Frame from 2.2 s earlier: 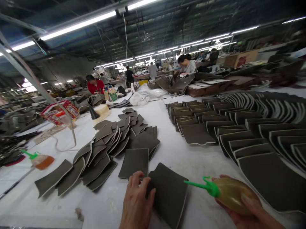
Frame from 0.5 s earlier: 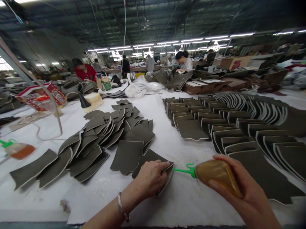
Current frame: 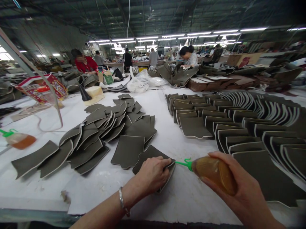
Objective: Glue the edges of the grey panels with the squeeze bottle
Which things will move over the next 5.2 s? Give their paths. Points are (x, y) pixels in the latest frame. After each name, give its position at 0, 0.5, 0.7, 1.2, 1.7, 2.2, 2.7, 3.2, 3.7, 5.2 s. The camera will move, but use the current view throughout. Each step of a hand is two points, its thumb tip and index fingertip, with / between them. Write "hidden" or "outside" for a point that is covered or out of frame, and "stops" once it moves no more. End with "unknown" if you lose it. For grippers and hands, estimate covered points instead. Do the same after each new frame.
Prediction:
squeeze glue bottle with green nozzle: (213, 172) (213, 173) (213, 170) (212, 173) (211, 182) (209, 191) (211, 192) (210, 198) (214, 188) (213, 182)
left hand: (165, 169)/(172, 168) (167, 171)/(169, 171) (167, 172)/(171, 169) (168, 173)/(172, 164) stops
right hand: (203, 172)/(209, 157) (205, 173)/(209, 157) (206, 171)/(211, 157) (207, 173)/(211, 159) (208, 180)/(208, 164) (208, 187)/(207, 171) (209, 193)/(208, 176) (210, 193)/(208, 177) (210, 193)/(210, 174) (212, 178)/(213, 165)

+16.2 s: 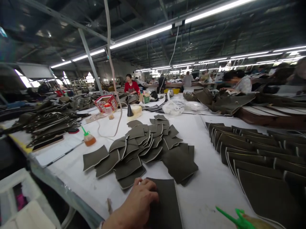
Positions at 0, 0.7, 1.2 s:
grey panel: (160, 202) (148, 194) (145, 191)
left hand: (150, 202)/(160, 207) (159, 215)/(161, 198) (154, 197)/(160, 194)

